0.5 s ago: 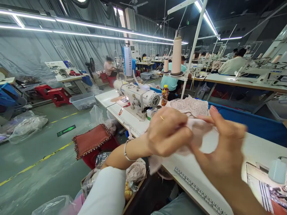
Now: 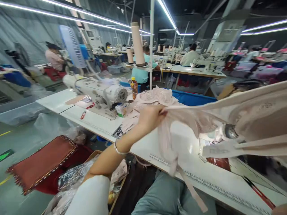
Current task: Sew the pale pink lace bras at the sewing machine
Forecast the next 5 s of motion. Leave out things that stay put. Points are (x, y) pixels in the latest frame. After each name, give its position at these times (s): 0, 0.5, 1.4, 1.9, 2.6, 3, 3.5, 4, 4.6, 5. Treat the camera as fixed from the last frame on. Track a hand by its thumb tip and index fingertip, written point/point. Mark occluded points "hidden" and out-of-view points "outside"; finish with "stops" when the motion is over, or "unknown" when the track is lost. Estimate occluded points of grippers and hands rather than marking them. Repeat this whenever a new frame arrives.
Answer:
pale pink lace bra: (224, 119) (193, 153) (192, 157) (190, 159) (191, 160) (190, 161) (197, 168) (218, 177) (218, 179) (216, 178)
left hand: (166, 112)/(162, 116) (178, 120)/(179, 116) (190, 164)/(181, 159) (190, 161)/(182, 171) (183, 151)/(185, 160) (189, 145)/(186, 152) (183, 136)/(187, 133) (218, 173)/(217, 164) (211, 158)/(212, 156) (210, 158)/(211, 155)

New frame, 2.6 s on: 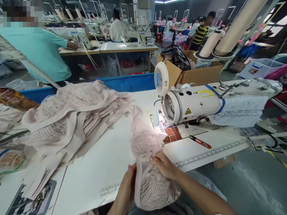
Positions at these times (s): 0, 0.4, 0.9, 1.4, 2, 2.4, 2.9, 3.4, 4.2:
pale pink lace bra: (148, 161) (148, 161) (157, 162) (175, 154) (175, 155) (173, 156) (174, 158) stops
left hand: (134, 161)/(144, 163) (140, 147)/(141, 153) (133, 137)/(136, 130) (174, 150)/(171, 141) (166, 140)/(166, 135) (164, 140)/(165, 136) (165, 144)/(165, 137) (166, 144)/(167, 135) (162, 132)/(162, 130)
right hand: (147, 159)/(157, 165) (154, 164)/(155, 173) (168, 159)/(167, 166) (176, 137)/(181, 141) (170, 134)/(172, 137) (169, 133)/(170, 136) (172, 135)/(168, 132) (171, 135)/(166, 130) (171, 135)/(165, 131)

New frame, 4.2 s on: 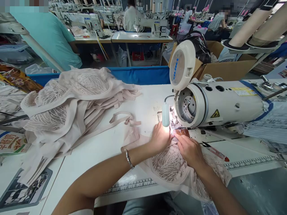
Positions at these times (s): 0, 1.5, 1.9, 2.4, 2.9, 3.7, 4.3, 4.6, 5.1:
right hand: (180, 139)/(174, 133) (176, 131)/(177, 133) stops

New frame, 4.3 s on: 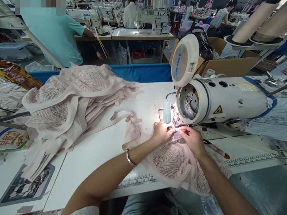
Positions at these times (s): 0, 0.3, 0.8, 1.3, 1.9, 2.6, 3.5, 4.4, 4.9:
left hand: (176, 129)/(174, 132) (175, 129)/(173, 133) (173, 129)/(174, 132) (173, 129)/(174, 133) (174, 129)/(173, 134) (172, 128)/(169, 134) (172, 128)/(170, 135) (170, 127)/(169, 133) (169, 125)/(167, 127)

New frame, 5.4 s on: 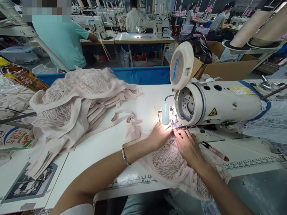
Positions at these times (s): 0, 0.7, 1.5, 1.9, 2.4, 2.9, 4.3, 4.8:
right hand: (176, 136)/(172, 131) (175, 133)/(180, 136) (176, 135)/(172, 133) (177, 133)/(175, 131) (177, 133)/(180, 138) (176, 136)/(174, 130) (177, 137)/(174, 131) unknown

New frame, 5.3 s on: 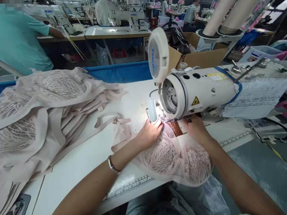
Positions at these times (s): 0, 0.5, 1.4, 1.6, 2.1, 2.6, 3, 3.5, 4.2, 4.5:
wooden-handled awl: hidden (181, 142) (174, 137) (173, 136) (172, 137) (172, 137) (172, 137) (172, 138) (174, 139) hidden
right hand: (181, 115)/(180, 118) (173, 135)/(168, 136) (169, 134)/(169, 131) (169, 133)/(168, 130) (168, 133)/(166, 130) (167, 133)/(165, 130) (167, 133)/(165, 130) (168, 134)/(166, 131) (171, 135)/(168, 134) (181, 117)/(178, 119)

